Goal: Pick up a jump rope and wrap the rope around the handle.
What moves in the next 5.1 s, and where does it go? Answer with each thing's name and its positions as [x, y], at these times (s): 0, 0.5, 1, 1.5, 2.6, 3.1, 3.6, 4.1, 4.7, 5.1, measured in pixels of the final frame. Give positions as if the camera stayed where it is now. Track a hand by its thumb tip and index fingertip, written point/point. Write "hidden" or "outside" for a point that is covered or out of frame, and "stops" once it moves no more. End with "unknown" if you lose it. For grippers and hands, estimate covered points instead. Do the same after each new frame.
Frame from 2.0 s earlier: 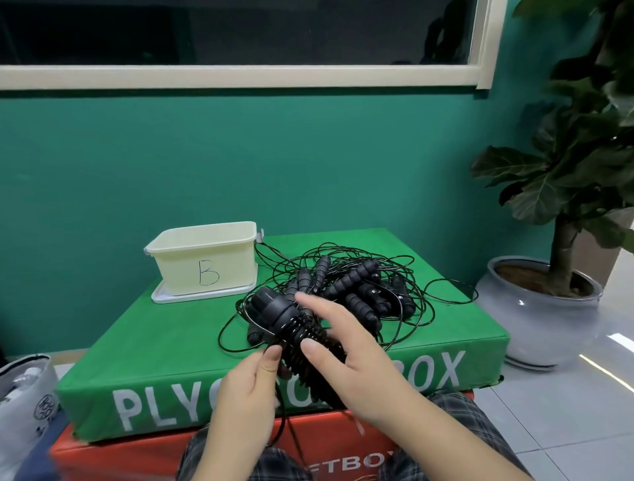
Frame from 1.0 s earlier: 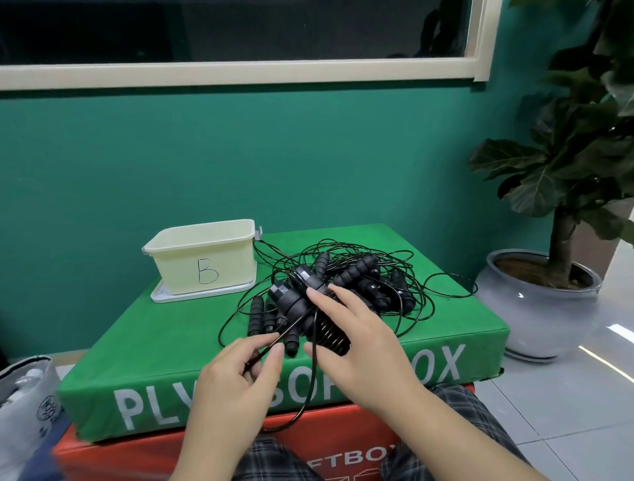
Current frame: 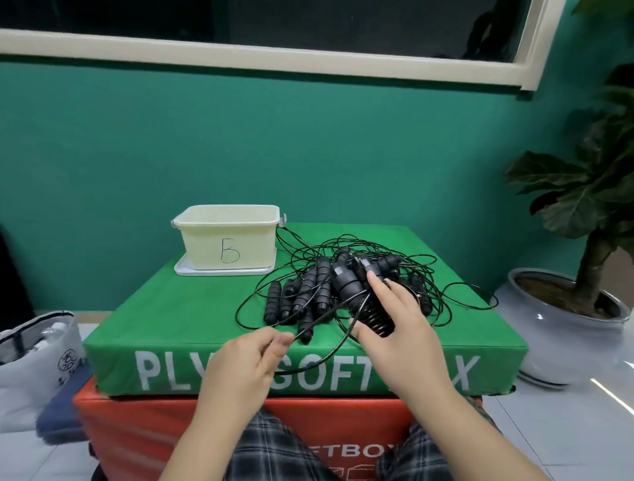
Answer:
black jump rope with foam handles: [367, 303] [332, 321] [347, 307] [316, 329] [335, 307] [344, 304] [321, 327] [330, 319] [343, 307] [330, 323]
left hand: [283, 338]/[288, 349] [315, 339]/[320, 346] [312, 338]/[321, 358] [295, 342]/[312, 323] [316, 329]/[316, 318] [309, 329]/[320, 305] [294, 326]/[299, 341] [304, 325]/[318, 341] [319, 325]/[329, 306] [295, 315]/[298, 334]
right hand: [351, 322]/[363, 268] [320, 345]/[327, 285] [332, 328]/[354, 268] [322, 347]/[312, 292] [321, 338]/[351, 254] [331, 323]/[348, 268] [328, 333]/[315, 294] [345, 304]/[320, 278] [327, 324]/[346, 266] [320, 335]/[317, 282]

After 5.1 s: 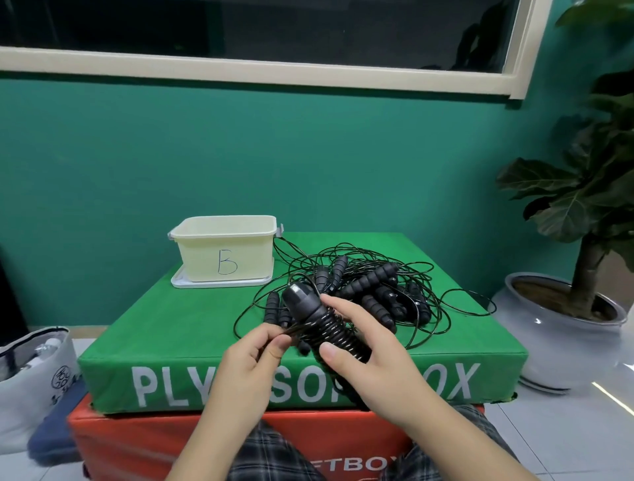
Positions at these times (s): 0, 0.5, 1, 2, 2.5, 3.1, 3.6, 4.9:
black jump rope with foam handles: [329, 335] [316, 342] [344, 329] [318, 385] [316, 382] [314, 384] [306, 377] [305, 374]
left hand: [294, 327]/[298, 347] [291, 325]/[288, 365] [328, 352]/[330, 331] [315, 338]/[297, 310] [314, 337]/[316, 326] [315, 337]/[323, 321] [316, 326]/[307, 312] [294, 327]/[307, 322]
right hand: [320, 348]/[315, 295] [328, 332]/[306, 301] [318, 360]/[346, 275] [322, 335]/[311, 307] [320, 326]/[318, 300] [332, 325]/[335, 283] [324, 322]/[324, 284] [324, 332]/[311, 312]

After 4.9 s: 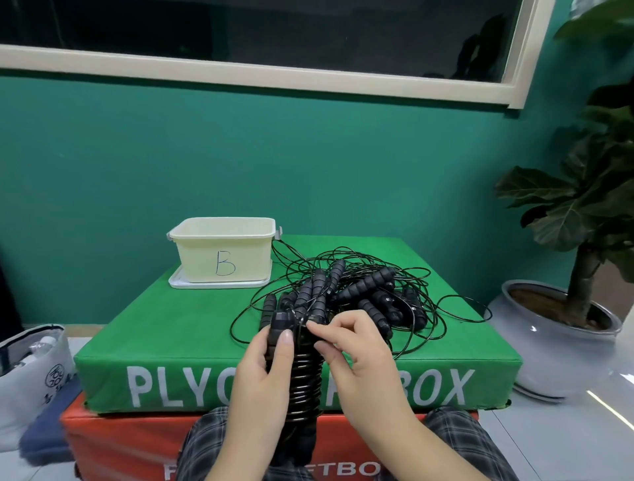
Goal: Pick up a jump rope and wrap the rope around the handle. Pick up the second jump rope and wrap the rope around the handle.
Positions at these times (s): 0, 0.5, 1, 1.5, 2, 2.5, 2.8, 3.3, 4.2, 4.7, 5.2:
black jump rope with foam handles: [300, 377] [291, 369] [295, 361] [311, 355] [322, 331] [320, 326] [296, 319] [216, 294] [220, 278] stops
left hand: [290, 330]/[303, 325] [262, 319]/[279, 311] [255, 323]/[270, 309] [270, 327]/[269, 352] [300, 329]/[282, 356] [303, 364]/[310, 296] [278, 353]/[285, 304] [213, 306]/[219, 274] [234, 286]/[231, 267] [272, 294]/[270, 295] [252, 310]/[256, 317]
right hand: [319, 335]/[307, 315] [307, 339]/[302, 310] [279, 371]/[293, 301] [307, 359]/[299, 306] [307, 339]/[308, 289] [312, 334]/[325, 304] [297, 299]/[297, 289] [310, 282]/[307, 269] [310, 290]/[309, 281] [310, 286]/[316, 274] [349, 279]/[351, 286]

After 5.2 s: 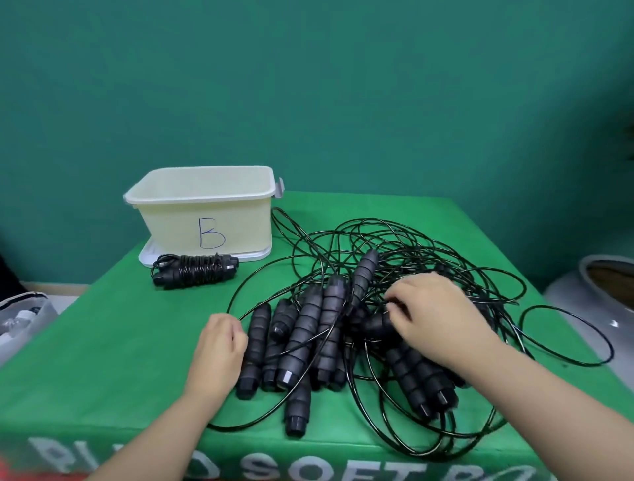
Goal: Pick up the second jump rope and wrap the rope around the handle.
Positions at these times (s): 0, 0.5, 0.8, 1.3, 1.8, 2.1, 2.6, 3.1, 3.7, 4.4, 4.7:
black jump rope with foam handles: [315, 332] [315, 332] [315, 332] [323, 340] [344, 354] [326, 346] [319, 333] [366, 259] [376, 298] outside outside
left hand: [234, 330]/[240, 339] [347, 315]/[319, 299] [346, 328]/[320, 303] [322, 261]/[315, 273] [329, 57]/[357, 66] outside outside outside [274, 272]/[282, 236] outside outside
right hand: [389, 303]/[390, 307] [416, 308]/[419, 316] [416, 317]/[420, 328] [403, 331]/[412, 318] [351, 218]/[403, 196] [355, 303]/[356, 314] [280, 338]/[294, 286] [326, 290]/[368, 222] [344, 335]/[371, 258] outside outside

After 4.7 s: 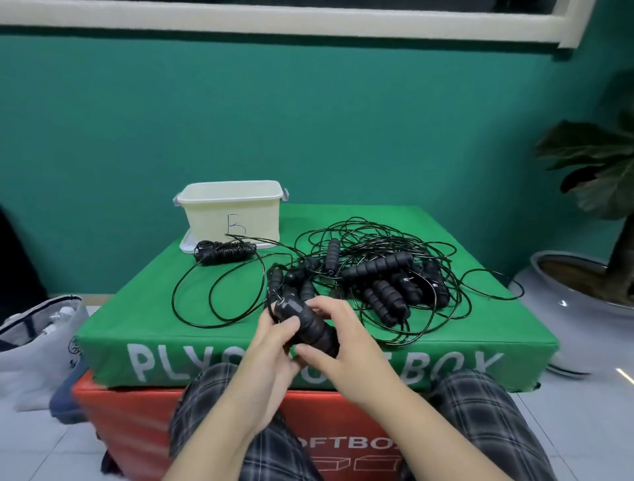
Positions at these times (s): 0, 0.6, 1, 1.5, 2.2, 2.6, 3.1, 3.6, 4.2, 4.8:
black jump rope with foam handles: [305, 325] [302, 352] [300, 345] [307, 354] [321, 354] [319, 354] [352, 341] [371, 320] [397, 306] [401, 302]
left hand: [303, 319]/[308, 298] [293, 357]/[300, 306] [287, 327]/[272, 303] [300, 348]/[291, 305] [318, 343]/[309, 339] [300, 334]/[303, 335] [291, 340]/[270, 371] [301, 336]/[311, 301] [339, 376]/[368, 354] [316, 370]/[326, 369]
right hand: [293, 349]/[299, 305] [297, 393]/[310, 338] [300, 370]/[320, 337] [316, 388]/[312, 341] [353, 368]/[332, 322] [350, 375]/[333, 322] [391, 352]/[372, 318] [345, 346]/[354, 347] [357, 321]/[362, 317] [364, 335]/[363, 317]

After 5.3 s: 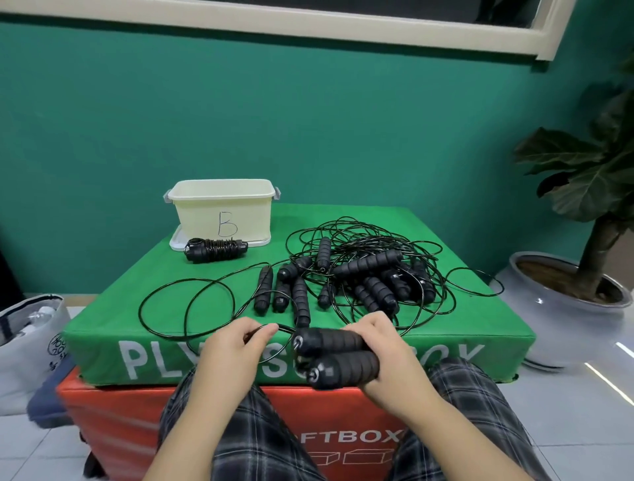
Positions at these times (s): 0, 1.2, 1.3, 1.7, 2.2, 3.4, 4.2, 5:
black jump rope with foam handles: [337, 357] [292, 298] [293, 297] [317, 312] [293, 348] [280, 349] [284, 329] [289, 345]
left hand: [275, 321]/[264, 347] [305, 326]/[307, 307] [303, 331]/[311, 325] [319, 365]/[326, 391] [294, 381]/[295, 393] [285, 375]/[292, 401] [289, 357]/[298, 385] [282, 365]/[304, 378]
right hand: [360, 368]/[337, 339] [307, 318]/[321, 290] [305, 317]/[325, 296] [330, 343]/[343, 327] [301, 381]/[304, 368] [286, 389]/[313, 349] [315, 325]/[303, 351] [287, 356]/[300, 313]

